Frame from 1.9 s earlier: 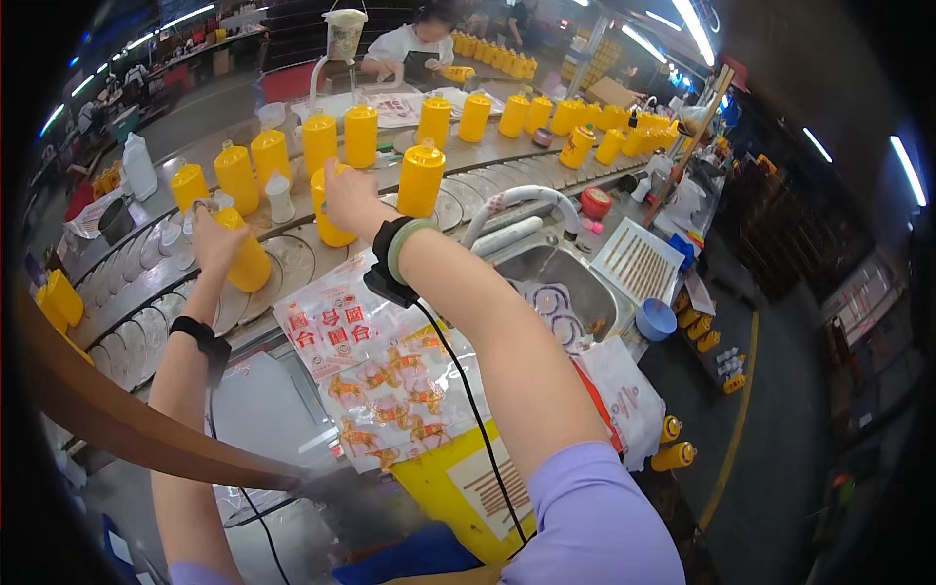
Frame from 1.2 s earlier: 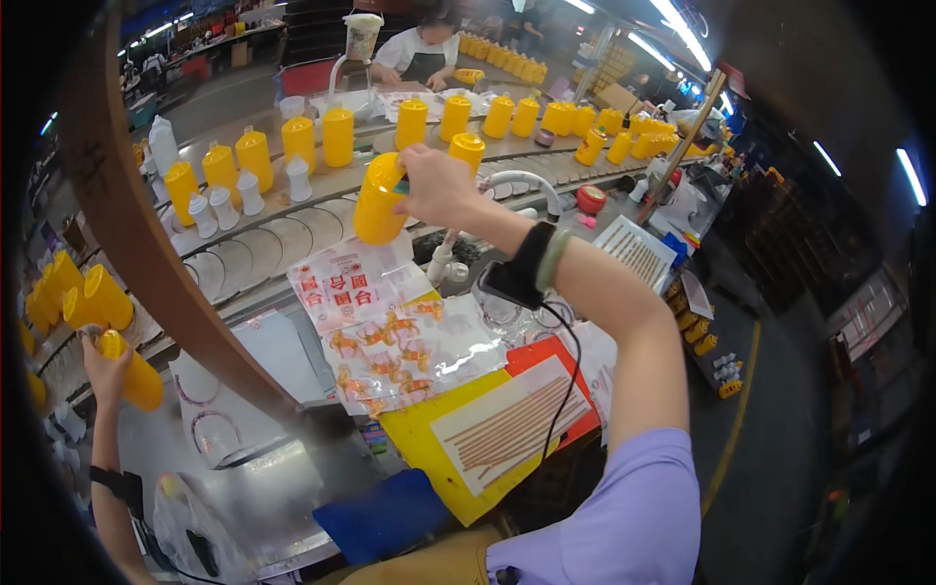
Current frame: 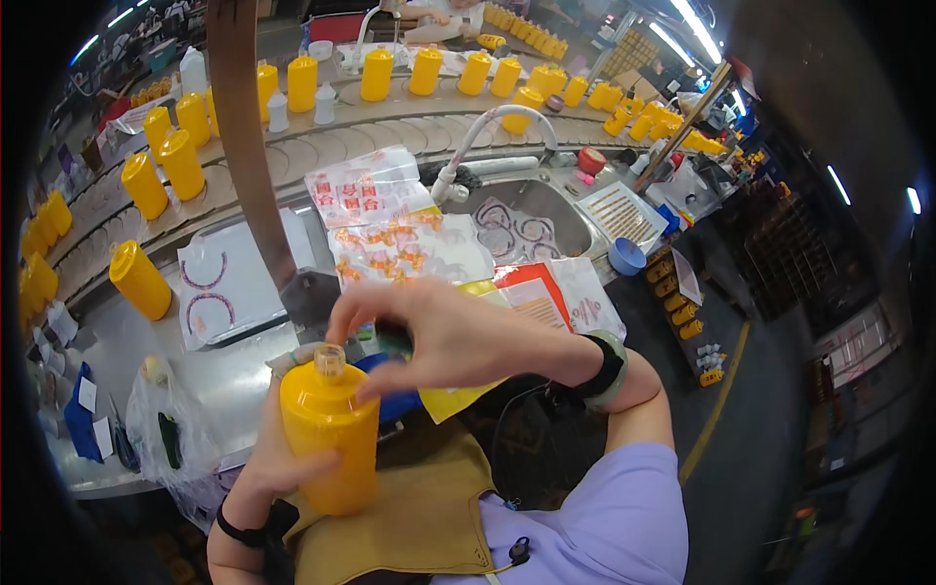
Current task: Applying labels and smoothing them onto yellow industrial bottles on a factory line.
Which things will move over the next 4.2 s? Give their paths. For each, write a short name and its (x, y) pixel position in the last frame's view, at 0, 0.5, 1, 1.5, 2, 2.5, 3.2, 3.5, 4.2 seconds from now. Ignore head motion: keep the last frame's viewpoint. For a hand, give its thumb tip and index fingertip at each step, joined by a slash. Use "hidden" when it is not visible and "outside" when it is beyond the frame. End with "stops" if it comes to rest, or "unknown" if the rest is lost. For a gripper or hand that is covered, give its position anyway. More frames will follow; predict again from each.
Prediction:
yellow embossed bottle: (331, 433) (338, 382) (335, 352) (337, 351) (340, 353) (332, 352) (331, 351) (333, 345) (320, 356)
curved blue patterned decal strip: (206, 285) (206, 285) (206, 285) (211, 282) (256, 264) (245, 271) (256, 286) (261, 293) (324, 285)
small green and black squeegee: (393, 339) hidden hidden hidden hidden (372, 351) (361, 356) (362, 344) (384, 302)
left hand: (341, 455)/(314, 353) (323, 340)/(321, 340) (319, 323)/(305, 309) (271, 288)/(232, 280) (291, 286)/(272, 269) (266, 292)/(260, 286) (257, 289)/(255, 288) (244, 290)/(241, 273) (321, 314)/(298, 269)
right hand: (373, 391)/(349, 340) (345, 393)/(361, 324) (344, 358)/(356, 302) (348, 356)/(358, 300) (351, 358)/(360, 302) (338, 359)/(356, 299) (330, 361)/(351, 304) (334, 344)/(351, 287) (344, 299)/(340, 285)

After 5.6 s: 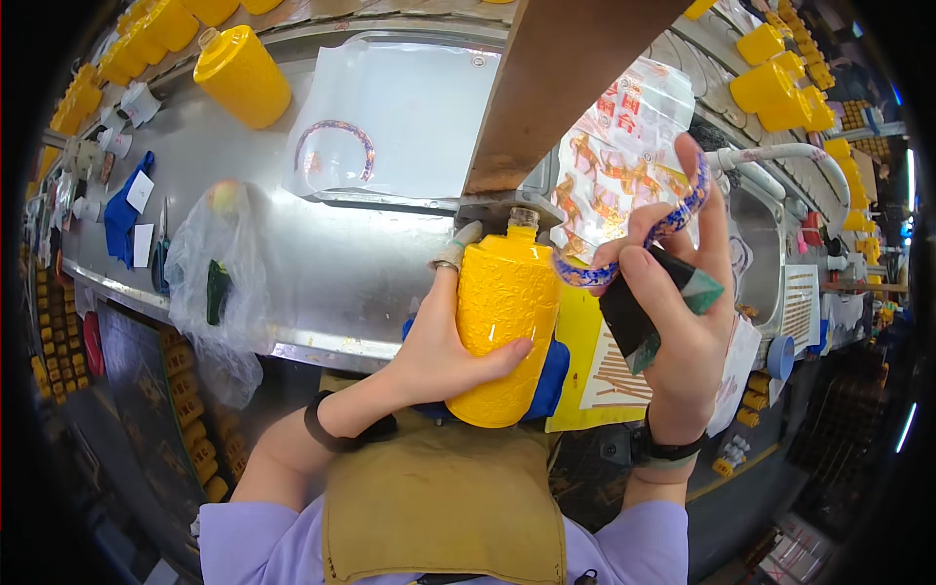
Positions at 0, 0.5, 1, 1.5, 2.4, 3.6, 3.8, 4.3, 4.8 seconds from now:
curved blue patterned decal strip: (654, 234) (606, 216) (586, 234) (578, 234) (527, 255) (523, 252) (518, 254) (509, 254) (508, 250)
small green and black squeegee: (654, 304) (623, 276) (615, 277) (612, 269) (591, 321) (588, 318) (608, 307) (563, 322) (584, 307)
left hand: (530, 346)/(476, 234) (542, 336)/(521, 243) (531, 326)/(505, 243) (534, 335)/(511, 246) (533, 335)/(503, 248) (513, 334)/(493, 251) (497, 331)/(475, 240) (507, 328)/(492, 255) (485, 321)/(463, 244)
right hand: (620, 254)/(679, 156) (590, 230)/(628, 160) (570, 246)/(619, 170) (565, 254)/(614, 174) (539, 300)/(547, 254) (545, 291)/(542, 262) (567, 277)/(564, 255) (525, 296)/(529, 257) (548, 280)/(550, 249)

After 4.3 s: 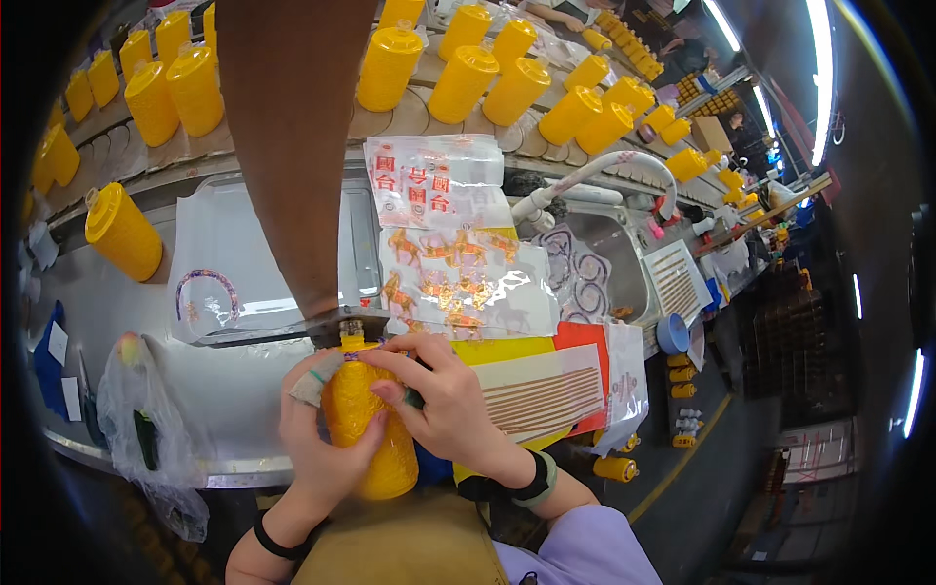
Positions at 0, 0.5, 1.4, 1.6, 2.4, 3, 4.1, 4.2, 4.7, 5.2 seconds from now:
small green and black squeegee: (414, 396) (430, 378) (457, 369) (436, 382) (431, 384) (445, 377) (432, 389) stops
left hand: (376, 414)/(340, 361) (358, 414)/(320, 356) (378, 418)/(319, 351) (396, 414)/(343, 353) (394, 418)/(345, 358) (384, 422)/(326, 354) (380, 419)/(339, 359) (380, 416)/(343, 358) (379, 417)/(347, 358) (378, 418)/(350, 362)
right hand: (377, 385)/(368, 354) (392, 366)/(387, 341) (411, 357)/(408, 340) (395, 372)/(384, 340) (389, 375)/(384, 348) (397, 366)/(392, 342) (396, 381)/(389, 348) stops

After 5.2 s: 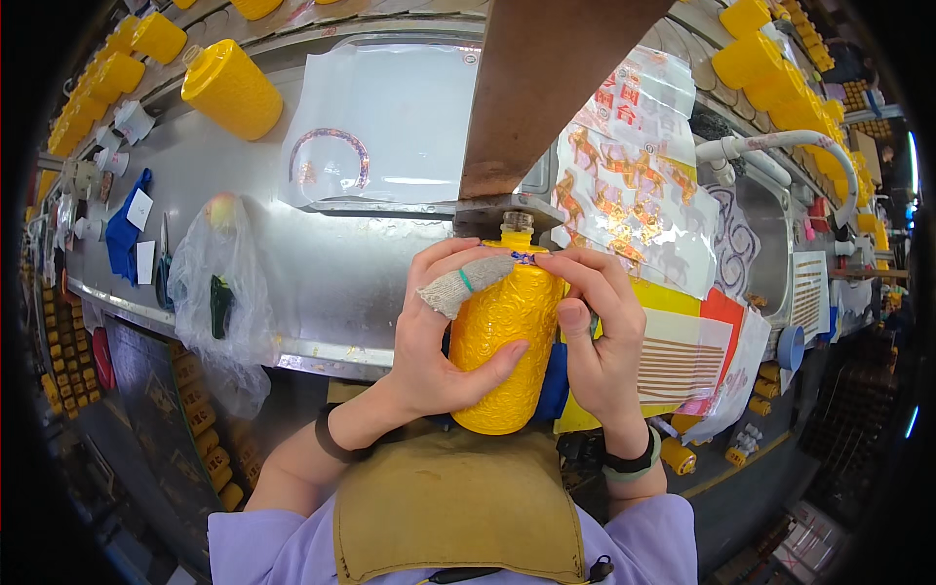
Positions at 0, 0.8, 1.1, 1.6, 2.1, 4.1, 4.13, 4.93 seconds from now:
small green and black squeegee: (592, 325) (617, 329) (598, 343) (569, 363) hidden (510, 415) (509, 415) (620, 367)
left hand: (512, 340)/(503, 266) (506, 275)/(530, 251) (417, 212)/(510, 239) (431, 198)/(478, 226) (445, 189)/(481, 221) (449, 236)/(493, 232) (457, 246)/(493, 229) (526, 339)/(481, 240)
right hand: (552, 297)/(547, 261) (579, 303)/(591, 259) (502, 438)/(558, 322) (511, 390)/(524, 327) (514, 381)/(553, 308) (485, 409)/(541, 334) (489, 408)/(543, 334) (545, 383)/(584, 294)

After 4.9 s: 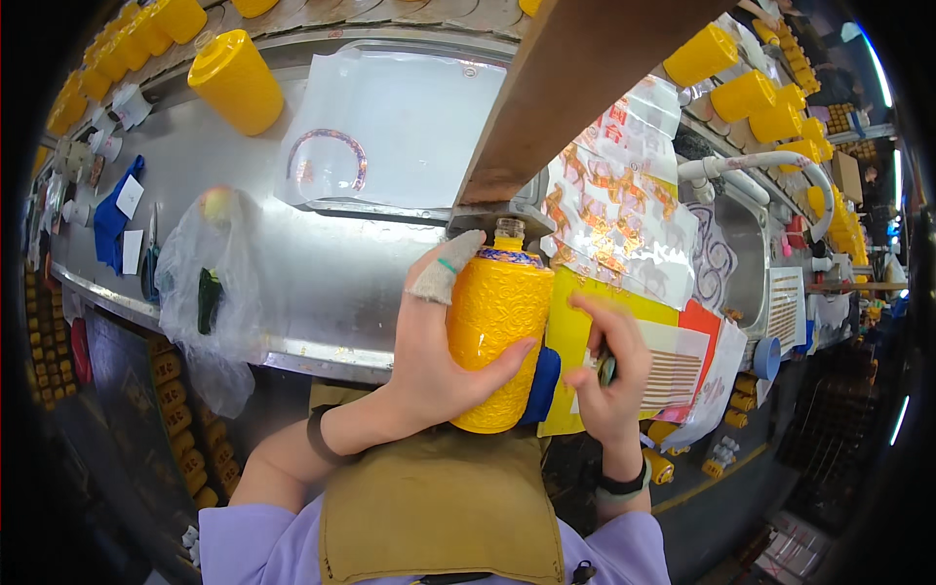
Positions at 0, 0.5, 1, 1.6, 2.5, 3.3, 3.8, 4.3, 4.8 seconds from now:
small green and black squeegee: (605, 367) (581, 323) (581, 329) (575, 327) (520, 436) (528, 419) (523, 409) (519, 431) (516, 430)
left hand: (517, 340)/(478, 243) (509, 338)/(501, 262) (507, 338)/(506, 265) (489, 338)/(486, 265) (427, 249)/(473, 250) (452, 278)/(476, 254) (451, 243)/(489, 225) (482, 293)/(499, 252) (467, 279)/(489, 248)
right hand: (535, 383)/(572, 298) (517, 323)/(542, 253) (517, 321)/(542, 266) (514, 317)/(536, 258) (508, 406)/(512, 354) (492, 412)/(485, 373) (496, 391)/(531, 328) (512, 407)/(509, 354) (506, 406)/(511, 350)

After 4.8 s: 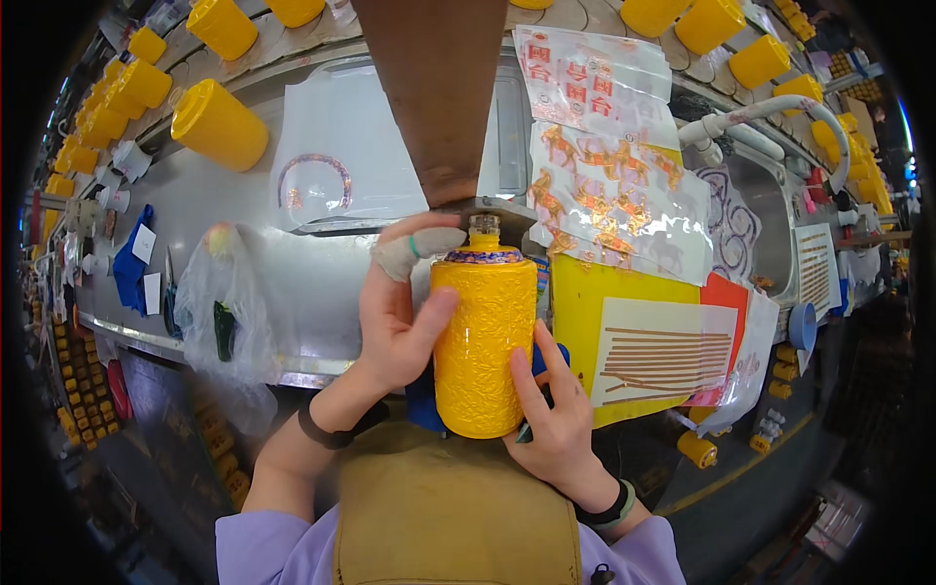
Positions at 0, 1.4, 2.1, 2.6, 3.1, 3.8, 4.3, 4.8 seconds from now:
curved blue patterned decal strip: (486, 257) hidden hidden (514, 252) hidden hidden (483, 248) (488, 232)
small green and black squeegee: (525, 431) hidden hidden (524, 423) (520, 430) (522, 436) (515, 427) (572, 359)
left hand: (443, 284)/(466, 248) (407, 246)/(471, 258) (406, 233)/(465, 238) (408, 236)/(465, 240) (418, 237)/(456, 231) (446, 255)/(461, 256) (464, 337)/(426, 223) (471, 391)/(451, 324)
right hand: (517, 407)/(510, 350) (508, 403)/(491, 347) (513, 404)/(522, 332) (517, 406)/(529, 335) (516, 402)/(539, 329) (528, 410)/(531, 337) (525, 407)/(529, 335) (502, 403)/(538, 323)

